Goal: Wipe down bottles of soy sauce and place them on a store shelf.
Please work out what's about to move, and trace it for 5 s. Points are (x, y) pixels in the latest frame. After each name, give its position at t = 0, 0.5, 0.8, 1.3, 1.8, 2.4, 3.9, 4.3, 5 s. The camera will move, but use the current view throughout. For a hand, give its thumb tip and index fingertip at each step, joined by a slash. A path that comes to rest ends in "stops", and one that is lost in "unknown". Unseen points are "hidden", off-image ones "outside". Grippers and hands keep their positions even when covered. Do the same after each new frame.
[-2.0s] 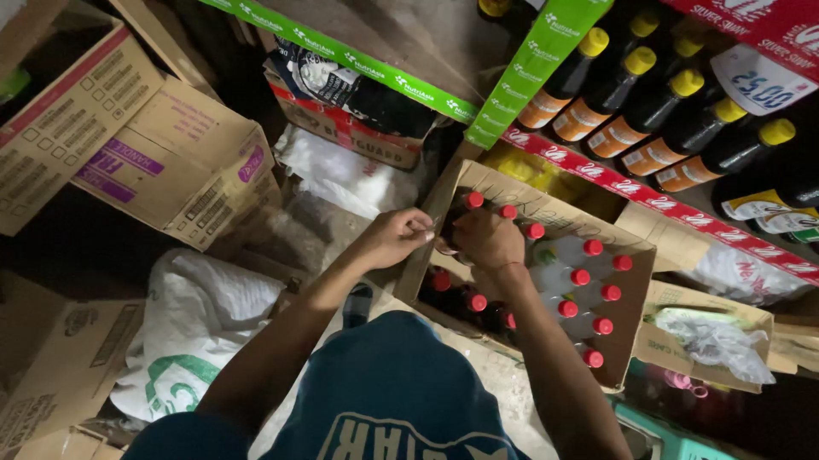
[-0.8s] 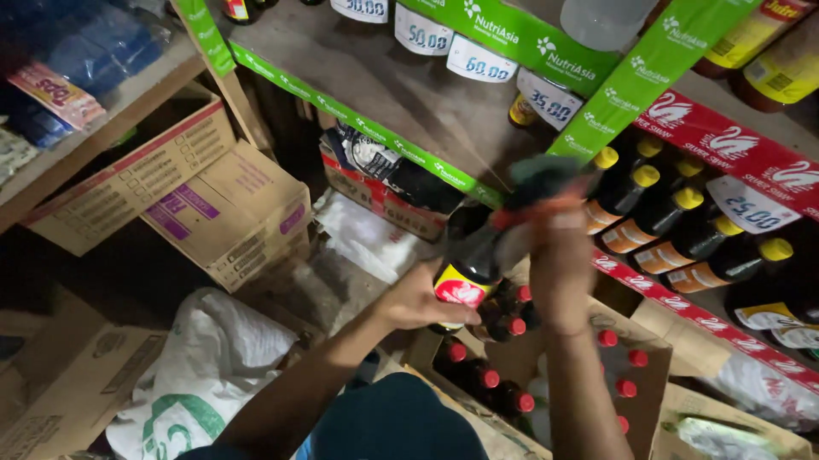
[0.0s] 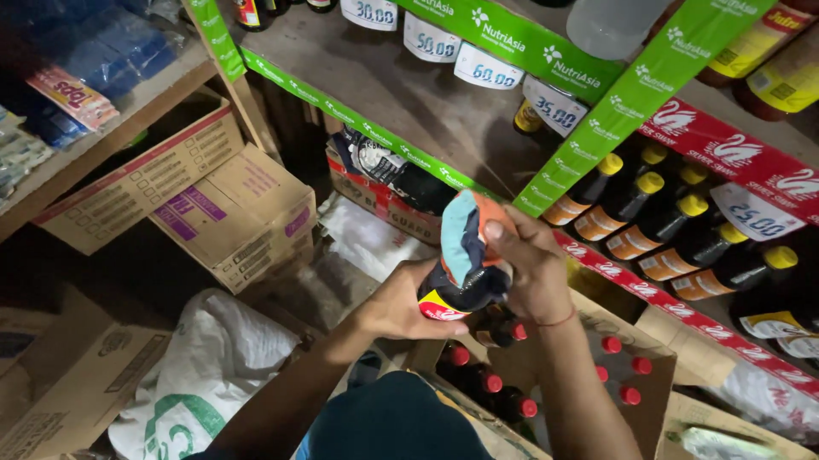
red-capped soy sauce bottle: (453, 289) (434, 253) (406, 225) (421, 236) (458, 303) (451, 284) (423, 224) (443, 236) (471, 245)
navy, orange and teal cloth: (471, 243) (451, 217) (395, 277) (428, 231) (476, 236) (481, 240) (430, 284) (506, 241) (497, 277)
left hand: (462, 332)/(471, 273) (434, 276)/(441, 256) (366, 233)/(415, 239) (428, 261)/(406, 226) (455, 338)/(476, 318) (458, 300)/(460, 264) (413, 220)/(432, 214) (404, 207)/(463, 209) (424, 245)/(454, 193)
right hand: (493, 224)/(472, 211) (454, 232)/(467, 194) (400, 311)/(392, 291) (413, 244)/(437, 218) (496, 255)/(462, 229) (468, 223)/(485, 195) (424, 328)/(416, 289) (491, 258)/(522, 211) (516, 294)/(498, 248)

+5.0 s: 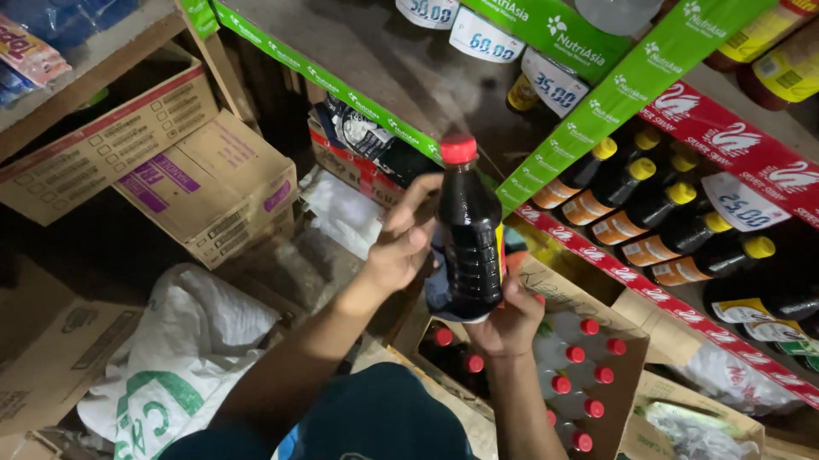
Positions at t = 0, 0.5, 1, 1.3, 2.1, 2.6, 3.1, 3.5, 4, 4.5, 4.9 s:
red-capped soy sauce bottle: (468, 236) (446, 265) (429, 241) (415, 208) (442, 229) (442, 272) (427, 228) (438, 253) (449, 262) (420, 200) (441, 214)
navy, orange and teal cloth: (493, 268) (424, 307) (480, 233) (439, 218) (466, 247) (401, 294) (433, 258) (439, 288) (454, 267) (466, 249) (439, 180)
left hand: (420, 237)/(453, 181) (466, 260)/(469, 231) (430, 200)/(442, 194) (423, 173)/(427, 171) (451, 185)/(449, 171) (464, 210)/(466, 227) (438, 177)/(448, 185) (458, 223)/(455, 219) (444, 267)/(453, 211) (427, 228)/(430, 217) (442, 240)/(441, 238)
right hand: (512, 287)/(495, 238) (459, 259)/(434, 249) (517, 234)/(480, 249) (425, 253)/(442, 215) (428, 252)/(462, 197) (464, 285)/(433, 257) (391, 287)/(448, 232) (481, 240)/(446, 224) (468, 241)/(449, 231) (505, 236)/(490, 225) (448, 194)/(476, 177)

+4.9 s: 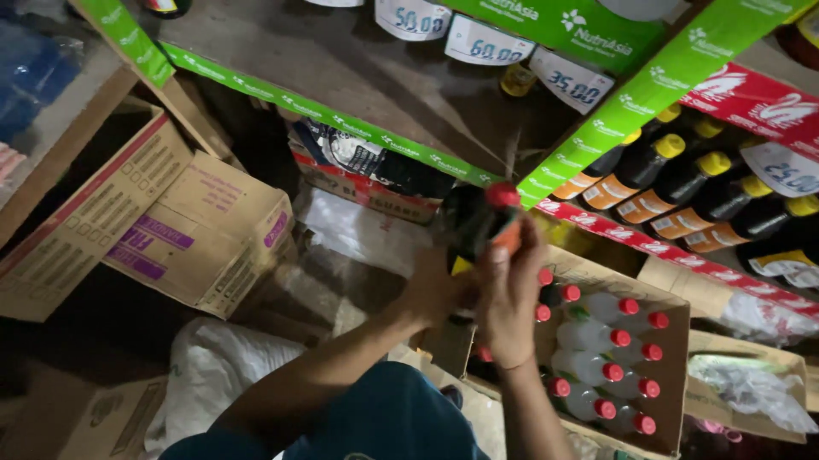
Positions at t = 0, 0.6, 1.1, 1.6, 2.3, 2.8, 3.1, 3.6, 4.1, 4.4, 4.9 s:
red-capped soy sauce bottle: (476, 245) (485, 324) (477, 291) (479, 307) (476, 322) (473, 353) (479, 340) (473, 289) (440, 223) (423, 216) (484, 286)
navy, orange and teal cloth: (484, 227) (511, 260) (574, 253) (516, 271) (525, 257) (533, 284) (557, 270) (499, 238) (434, 274) (458, 302) (503, 295)
left hand: (487, 277)/(480, 269) (456, 335)/(514, 344) (483, 329)/(495, 239) (483, 350)/(495, 256) (475, 338)/(498, 278) (424, 306)/(503, 378) (449, 300)/(505, 355) (464, 247)/(496, 286) (408, 203)/(444, 229) (403, 207)/(434, 209) (510, 304)/(480, 252)
right hand: (500, 246)/(524, 215) (538, 273)/(514, 244) (581, 247)/(568, 283) (531, 231)/(516, 221) (509, 253)/(509, 246) (554, 281)/(517, 262) (542, 252)/(552, 266) (499, 243)/(525, 202) (425, 317)/(425, 281) (485, 292)/(472, 264) (502, 293)/(458, 238)

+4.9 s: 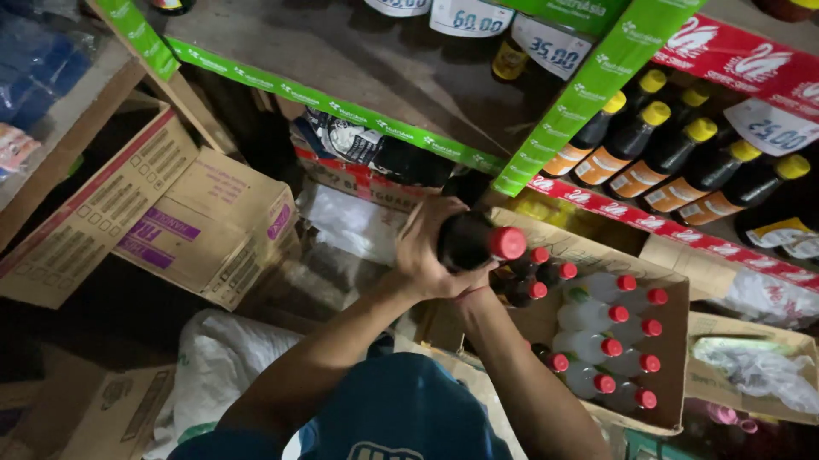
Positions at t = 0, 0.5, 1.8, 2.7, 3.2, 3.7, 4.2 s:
red-capped soy sauce bottle: (468, 243) (494, 229) (549, 327) (568, 342) (568, 342) hidden hidden
red-capped soy sauce bottle: (518, 293) (518, 293) (518, 293) (531, 289) (521, 266) (468, 281) (446, 268)
navy, orange and teal cloth: (495, 264) (534, 261) hidden hidden (591, 245) (496, 226) (470, 196)
left hand: (494, 261)/(463, 208) (506, 255)/(502, 206) (528, 340)/(515, 331) (533, 305)/(531, 264) (540, 302)/(547, 276) (482, 300)/(495, 272) (428, 268)/(478, 259)
right hand: (489, 254)/(446, 202) (534, 267)/(530, 271) (562, 327)/(570, 323) (551, 310)/(561, 299) (599, 215)/(584, 202) (506, 200)/(481, 200) (532, 154)/(486, 146)

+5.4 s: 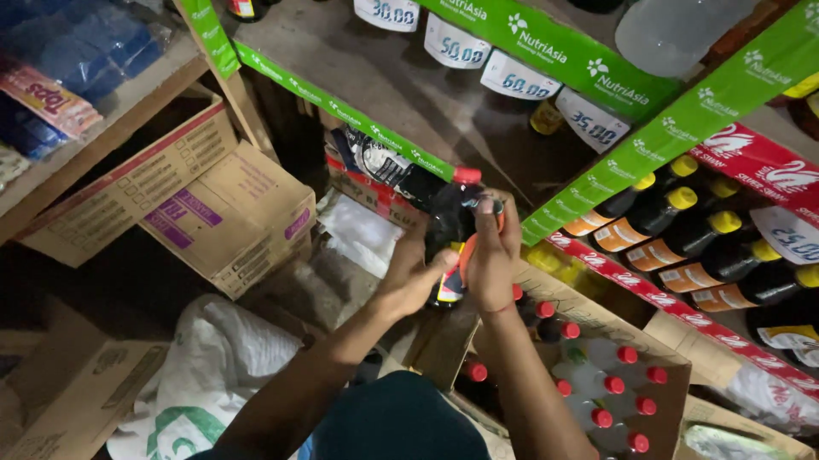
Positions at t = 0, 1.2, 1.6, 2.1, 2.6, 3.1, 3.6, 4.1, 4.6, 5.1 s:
red-capped soy sauce bottle: (453, 243) (450, 233) (445, 234) (465, 248) (466, 256) (460, 258) (465, 271) (433, 244) (456, 234) (475, 281)
navy, orange and teal cloth: (473, 233) (457, 261) (503, 295) (508, 237) (494, 292) (506, 283) (487, 267) (471, 288) (482, 280) (491, 368)
left hand: (456, 259)/(455, 219) (414, 233)/(451, 220) (416, 216)/(457, 219) (466, 248)/(466, 228) (439, 246)/(448, 212) (460, 276)/(456, 228) (479, 292)/(453, 237) (442, 257)/(415, 209) (457, 249)/(458, 215) (462, 284)/(483, 239)
right hand: (486, 204)/(478, 205) (450, 296)/(448, 262) (521, 327)/(512, 334) (502, 240)/(471, 230) (515, 260)/(475, 244) (515, 269)/(480, 262) (508, 242)/(492, 223) (487, 287)/(468, 278) (452, 314)/(495, 266) (517, 282)/(473, 270)

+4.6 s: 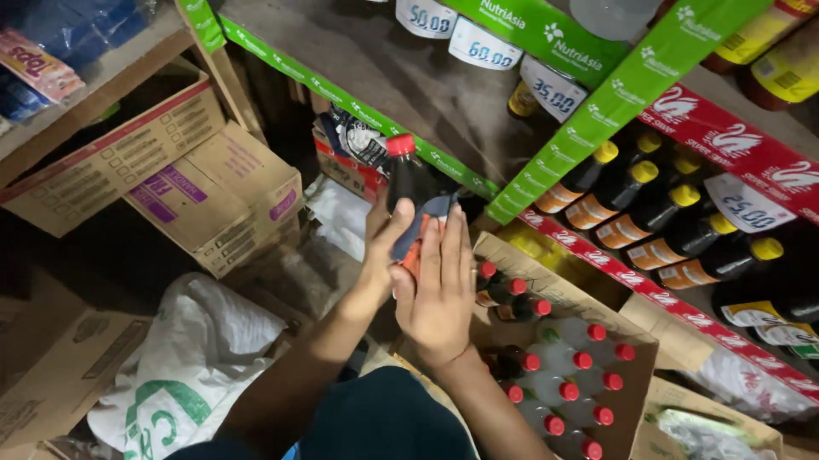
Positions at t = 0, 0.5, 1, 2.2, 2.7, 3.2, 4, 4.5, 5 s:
red-capped soy sauce bottle: (412, 198) (420, 238) (408, 227) (403, 204) (406, 211) (404, 228) (416, 234) (446, 278) (378, 241)
navy, orange and teal cloth: (422, 233) (429, 319) (468, 235) (421, 234) (464, 238) (440, 264) (446, 262) (432, 268) (421, 271)
left hand: (404, 205)/(413, 177) (394, 228)/(425, 193) (386, 225)/(405, 188) (409, 221)/(396, 188) (404, 212)/(391, 180) (394, 228)/(383, 196) (413, 243)/(405, 208) (443, 302)/(435, 238) (395, 257)/(359, 208)
right hand: (393, 266)/(433, 218) (457, 237)/(418, 226) (468, 234)/(454, 234) (417, 257)/(447, 204) (462, 245)/(457, 218) (444, 263)/(445, 224) (456, 228)/(420, 225) (436, 261)/(423, 238) (422, 272)/(416, 280)

